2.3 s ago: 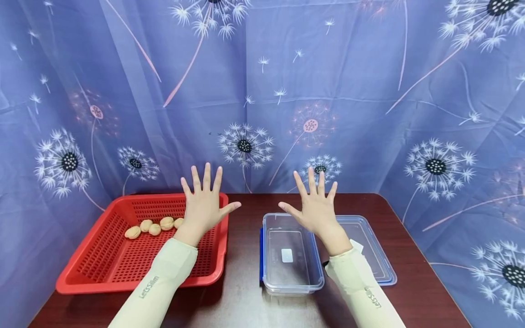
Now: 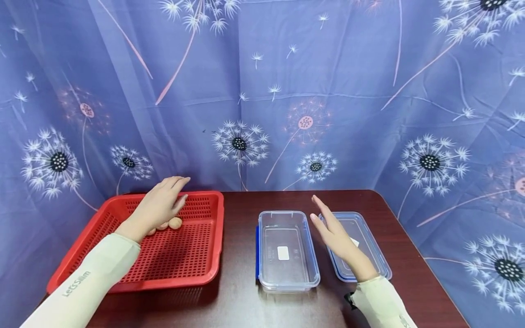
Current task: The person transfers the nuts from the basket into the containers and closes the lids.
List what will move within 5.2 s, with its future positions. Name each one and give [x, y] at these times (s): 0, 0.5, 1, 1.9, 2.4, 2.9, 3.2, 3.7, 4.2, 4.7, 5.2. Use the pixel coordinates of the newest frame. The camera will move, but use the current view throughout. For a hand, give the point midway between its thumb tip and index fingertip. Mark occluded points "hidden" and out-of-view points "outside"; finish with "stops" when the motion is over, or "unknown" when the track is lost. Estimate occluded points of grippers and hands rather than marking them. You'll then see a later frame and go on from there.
tan walnut: [175, 223] [175, 223] [175, 223] [175, 223] [175, 223] [173, 222] [173, 223] [174, 222] [175, 223] [170, 215] [171, 205]
left hand: [191, 186] [169, 187] [170, 198] [180, 211] [177, 221] [175, 220] [176, 214] [179, 221] [180, 221] [176, 213] [177, 203]
right hand: [315, 205] [315, 211] [320, 217] [313, 230] stops

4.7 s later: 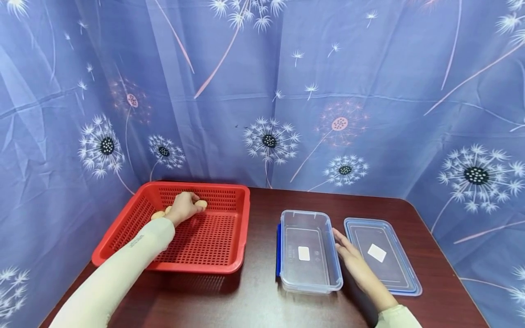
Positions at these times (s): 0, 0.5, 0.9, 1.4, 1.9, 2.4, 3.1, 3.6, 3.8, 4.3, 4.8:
tan walnut: [201, 205] [203, 195] [210, 187] [226, 183] [260, 182] [286, 197] [308, 230] [314, 239] [316, 242] [320, 249] [322, 252]
left hand: [204, 204] [206, 194] [214, 186] [229, 181] [262, 182] [289, 198] [312, 231] [318, 241] [320, 243] [325, 250] [325, 245]

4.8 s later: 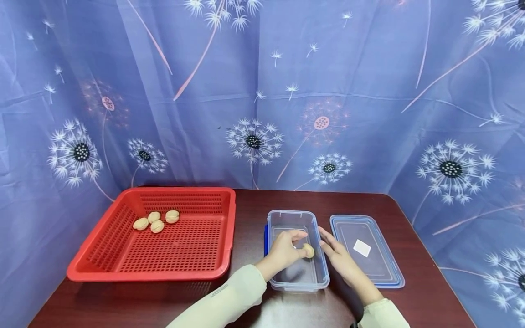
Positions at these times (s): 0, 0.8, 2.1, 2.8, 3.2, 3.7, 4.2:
left hand: [311, 244] [297, 213] [183, 172] [166, 195] [169, 208] [171, 216] [174, 219]

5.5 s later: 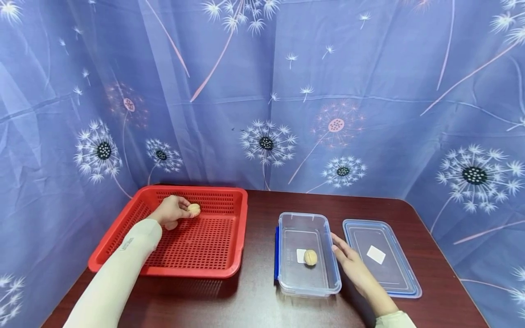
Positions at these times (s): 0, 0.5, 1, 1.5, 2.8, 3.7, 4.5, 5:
tan walnut: [194, 210] [205, 204] [212, 198] [226, 194] [278, 189] [312, 229] [315, 236] [307, 238]
left hand: [194, 212] [205, 206] [212, 199] [228, 196] [280, 194] [314, 233] stops

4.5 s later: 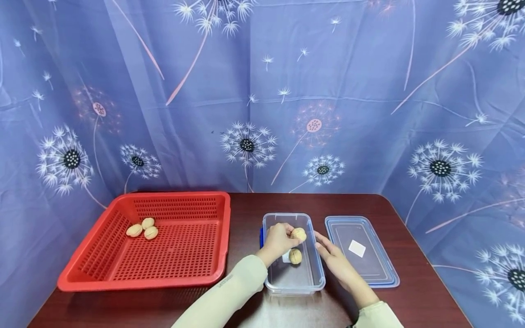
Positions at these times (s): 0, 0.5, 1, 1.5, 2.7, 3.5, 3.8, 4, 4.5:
left hand: [300, 237] [299, 234] [293, 252] [259, 238] [155, 187] [128, 212] [137, 213] [146, 215] [142, 227]

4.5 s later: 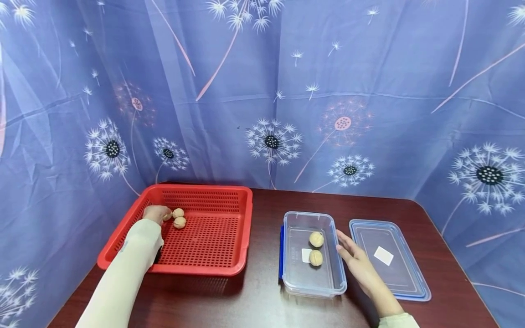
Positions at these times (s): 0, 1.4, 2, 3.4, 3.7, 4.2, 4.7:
tan walnut: [167, 216] [166, 194] [188, 179] [263, 170] [281, 176] [303, 195] [307, 220]
left hand: [169, 216] [167, 194] [188, 178] [265, 170] [282, 177] [304, 195] [310, 220]

